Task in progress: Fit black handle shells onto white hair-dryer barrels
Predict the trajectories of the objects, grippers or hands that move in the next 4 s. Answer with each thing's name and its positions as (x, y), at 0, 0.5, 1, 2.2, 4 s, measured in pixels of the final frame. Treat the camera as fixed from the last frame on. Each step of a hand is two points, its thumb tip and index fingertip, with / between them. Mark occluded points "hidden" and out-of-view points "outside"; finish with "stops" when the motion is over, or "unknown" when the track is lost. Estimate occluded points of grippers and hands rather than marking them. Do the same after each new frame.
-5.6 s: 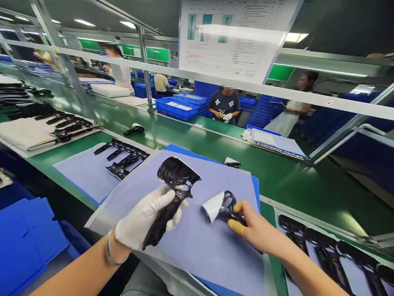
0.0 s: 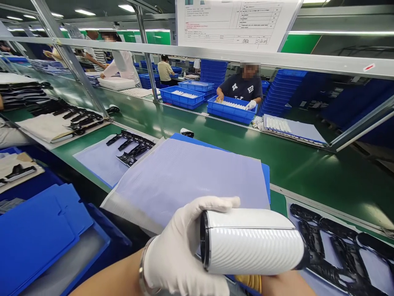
black and white hair-dryer shell half: (252, 251) (260, 272) (260, 289) outside (253, 263)
black and white hair-dryer shell half: (251, 220) (260, 239) (261, 253) (267, 270) (262, 241)
left hand: outside/(225, 208) (227, 295)/(228, 212) (219, 218)/(230, 212) outside/(228, 226) outside/(226, 211)
right hand: (239, 271)/(228, 257) (248, 295)/(234, 246) unknown

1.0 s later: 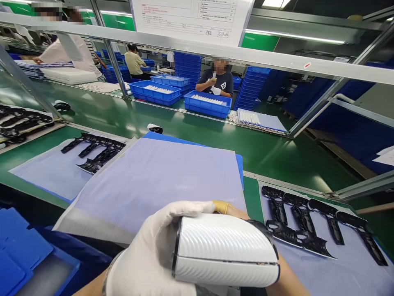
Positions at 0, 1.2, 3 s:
black and white hair-dryer shell half: (225, 272) (230, 286) (222, 248)
black and white hair-dryer shell half: (227, 238) (234, 252) (230, 226)
left hand: (188, 214)/(201, 205) outside/(197, 220) (211, 293)/(199, 204)

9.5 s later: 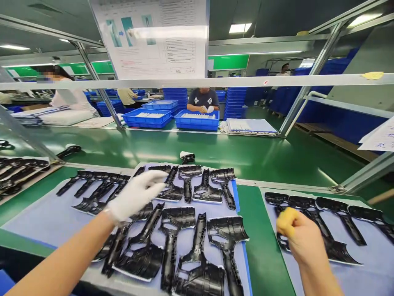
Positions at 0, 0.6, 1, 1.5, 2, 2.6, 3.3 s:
black and white hair-dryer shell half: (207, 190) (211, 193) (185, 176) (155, 238) (179, 268) (183, 283) (187, 293)
black and white hair-dryer shell half: (224, 182) (226, 181) (226, 181) (239, 202) (214, 258) (199, 276) (203, 283)
left hand: (162, 183)/(163, 177) (208, 193)/(213, 187) (191, 177)/(184, 189) (165, 244)/(172, 235) (186, 266)/(176, 244) (189, 274)/(191, 259) unknown

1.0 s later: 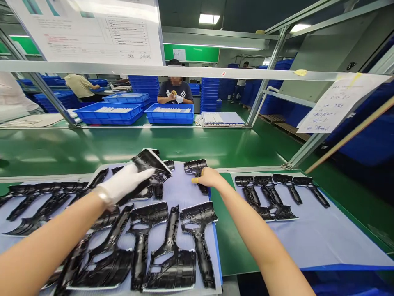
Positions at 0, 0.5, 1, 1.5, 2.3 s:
black and white hair-dryer shell half: (147, 171) (105, 240) (137, 263) (141, 275) (147, 283)
black and white hair-dryer shell half: (197, 171) (200, 187) (173, 243) (151, 263) (156, 269)
left hand: (157, 172)/(151, 185) (119, 244)/(134, 233) (148, 258)/(139, 240) (148, 265)/(154, 251) unknown
right hand: (195, 176)/(199, 178) (210, 184)/(204, 200) (179, 251)/(181, 225) (166, 258)/(165, 232) (167, 261)/(167, 237)

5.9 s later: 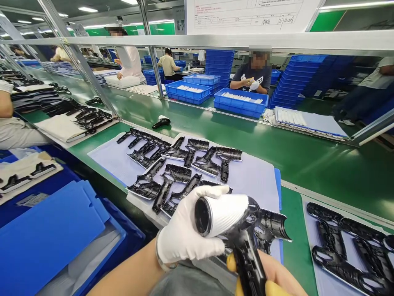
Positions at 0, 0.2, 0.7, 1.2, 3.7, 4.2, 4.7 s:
black and white hair-dryer shell half: (233, 224) (237, 224) (246, 231) (254, 242) outside outside outside
black and white hair-dryer shell half: (237, 201) (240, 199) (246, 204) (254, 212) (287, 286) (282, 276) (281, 273)
left hand: (229, 253)/(219, 200) (230, 256)/(221, 198) (234, 276)/(227, 203) outside/(228, 209) outside/(247, 238) outside/(251, 229) outside/(263, 228)

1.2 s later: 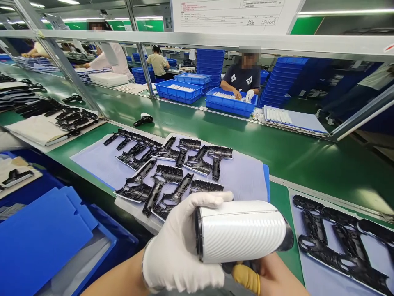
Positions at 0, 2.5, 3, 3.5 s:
black and white hair-dryer shell half: (241, 237) outside outside (258, 295)
black and white hair-dryer shell half: (241, 207) (271, 276) (267, 266) (266, 263)
left hand: (223, 291)/(215, 206) outside/(234, 234) outside/(237, 224) outside/(247, 222)
right hand: (234, 263)/(217, 244) (241, 225)/(234, 206) (237, 231)/(228, 211) (238, 226)/(226, 210)

